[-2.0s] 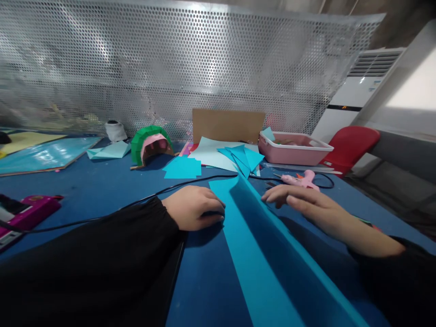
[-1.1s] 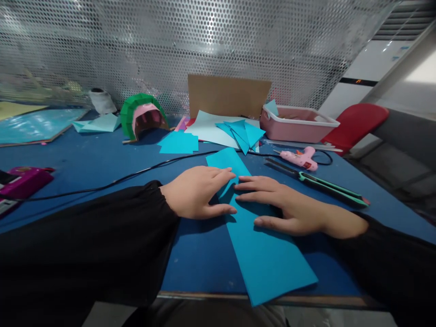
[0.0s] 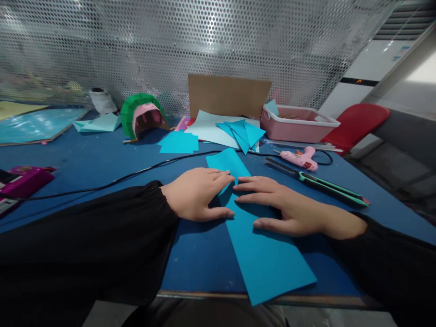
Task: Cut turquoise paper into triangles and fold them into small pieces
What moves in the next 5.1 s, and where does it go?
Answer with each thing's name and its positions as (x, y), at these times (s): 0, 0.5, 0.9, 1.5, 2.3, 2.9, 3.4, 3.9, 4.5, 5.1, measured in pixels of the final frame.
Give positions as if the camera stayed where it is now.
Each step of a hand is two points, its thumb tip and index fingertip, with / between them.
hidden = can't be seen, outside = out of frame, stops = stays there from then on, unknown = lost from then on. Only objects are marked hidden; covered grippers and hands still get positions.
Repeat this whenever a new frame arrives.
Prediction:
left hand: (232, 217)/(234, 183) (233, 216)/(234, 184) (225, 199)/(231, 182) (213, 180)/(219, 168) (234, 218)/(231, 178) (235, 221)/(231, 181) (235, 219)/(231, 190) (237, 217)/(230, 187) (237, 219)/(227, 174) unknown

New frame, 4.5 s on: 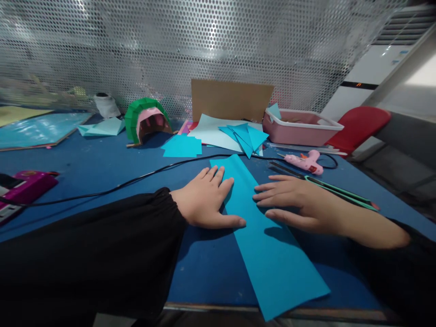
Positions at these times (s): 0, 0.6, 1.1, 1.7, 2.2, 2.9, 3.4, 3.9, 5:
right hand: (268, 217)/(256, 212) (258, 200)/(252, 194) (255, 171)/(260, 181) (266, 110)/(263, 105) (235, 183)/(231, 162) (235, 188)/(231, 168) (259, 190)/(246, 184) (239, 162)/(236, 165) (313, 322)/(259, 220)

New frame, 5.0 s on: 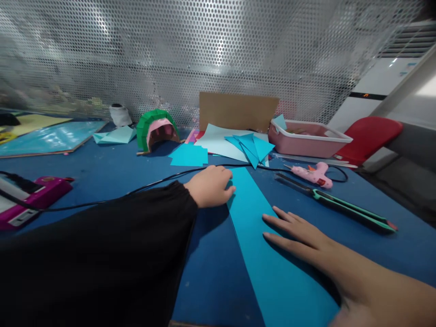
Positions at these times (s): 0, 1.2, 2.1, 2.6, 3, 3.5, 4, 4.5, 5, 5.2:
long turquoise paper sheet: (264, 234) (248, 213) (245, 213) (246, 212) (245, 212) (247, 211) (247, 211) (246, 212) stops
left hand: (236, 190)/(231, 180) (239, 191)/(237, 176) (244, 223)/(247, 205) (244, 223)/(248, 205) (247, 226)/(249, 201) (247, 227)/(249, 201) (247, 227)/(250, 200) (246, 227)/(250, 200) (215, 202)/(214, 174) (197, 221)/(192, 198)
right hand: outside/(269, 237) (284, 277)/(250, 259) (282, 275)/(248, 260) (282, 275)/(248, 260) (284, 276)/(253, 253) (253, 182)/(242, 180) (255, 195)/(247, 186) (281, 241)/(262, 219) (303, 205)/(289, 185) (310, 184)/(299, 171)

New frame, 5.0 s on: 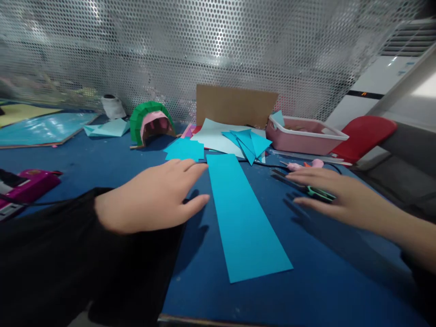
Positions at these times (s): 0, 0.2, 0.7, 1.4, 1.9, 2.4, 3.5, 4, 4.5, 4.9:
green and black utility knife: (324, 194) (324, 194) (324, 194) (324, 194) (324, 194) (324, 194) (324, 194) (324, 194) (325, 188) (332, 205)
left hand: (207, 197)/(208, 169) (189, 217)/(185, 193) (181, 223)/(183, 203) (176, 157)/(171, 167) (174, 155)/(173, 161) (171, 151)/(169, 163) (176, 196)/(187, 173) (181, 187)/(181, 167) (199, 191)/(209, 183) (254, 307)/(264, 230)
right hand: (296, 201)/(283, 181) (304, 181)/(294, 168) (306, 185)/(296, 177) (335, 152)/(334, 158) (342, 193)/(328, 190) (365, 215)/(347, 202) (291, 155)/(287, 163) (297, 161)/(291, 168) (315, 180)/(320, 177) (325, 199)/(327, 192)

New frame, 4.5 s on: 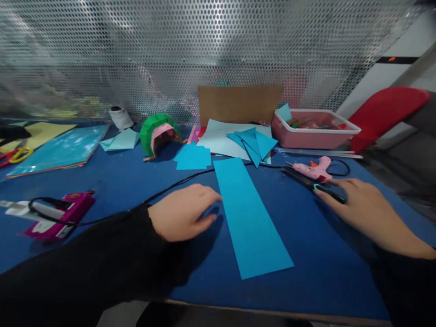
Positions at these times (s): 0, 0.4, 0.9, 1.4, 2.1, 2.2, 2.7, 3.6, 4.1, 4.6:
long turquoise paper sheet: (246, 209) (246, 209) (243, 204) (245, 205) (236, 194) stops
green and black utility knife: (328, 190) (334, 207) (348, 271) (369, 285) (335, 268) (332, 266) (327, 263) (325, 255) (309, 234) (298, 219)
left hand: (214, 214)/(221, 203) (262, 302)/(269, 242) (263, 279)/(263, 242) (253, 259)/(260, 225) (257, 244)/(261, 213) (259, 247)/(270, 216) (258, 246)/(272, 213) (258, 245)/(270, 213) (257, 244)/(270, 212) (238, 178)/(239, 163)
right hand: (317, 190)/(323, 183) (326, 208)/(328, 200) (350, 270)/(320, 249) (362, 287)/(355, 272) (330, 269)/(322, 252) (326, 266)/(315, 247) (344, 272)/(297, 242) (339, 259)/(297, 235) (311, 233)/(285, 218) (295, 223)/(276, 209)

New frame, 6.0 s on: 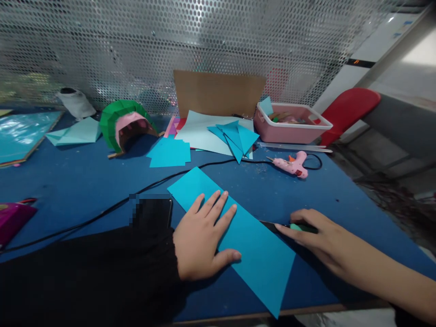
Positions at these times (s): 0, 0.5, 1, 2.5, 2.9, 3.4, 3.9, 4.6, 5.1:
long turquoise paper sheet: (230, 227) (229, 226) hidden (227, 228) (228, 229) (228, 227) (230, 232) (253, 223) (257, 228)
green and black utility knife: (297, 230) (285, 225) (283, 223) (233, 185) (228, 180) (279, 186) (297, 185) (312, 188) (312, 188)
right hand: (306, 234)/(275, 226) (290, 232)/(264, 221) (287, 228)/(263, 218) (221, 184)/(212, 180) (216, 178)/(207, 173) (276, 188)/(262, 184) (278, 185)/(269, 181) (244, 168)/(246, 169) (247, 173)/(238, 172)

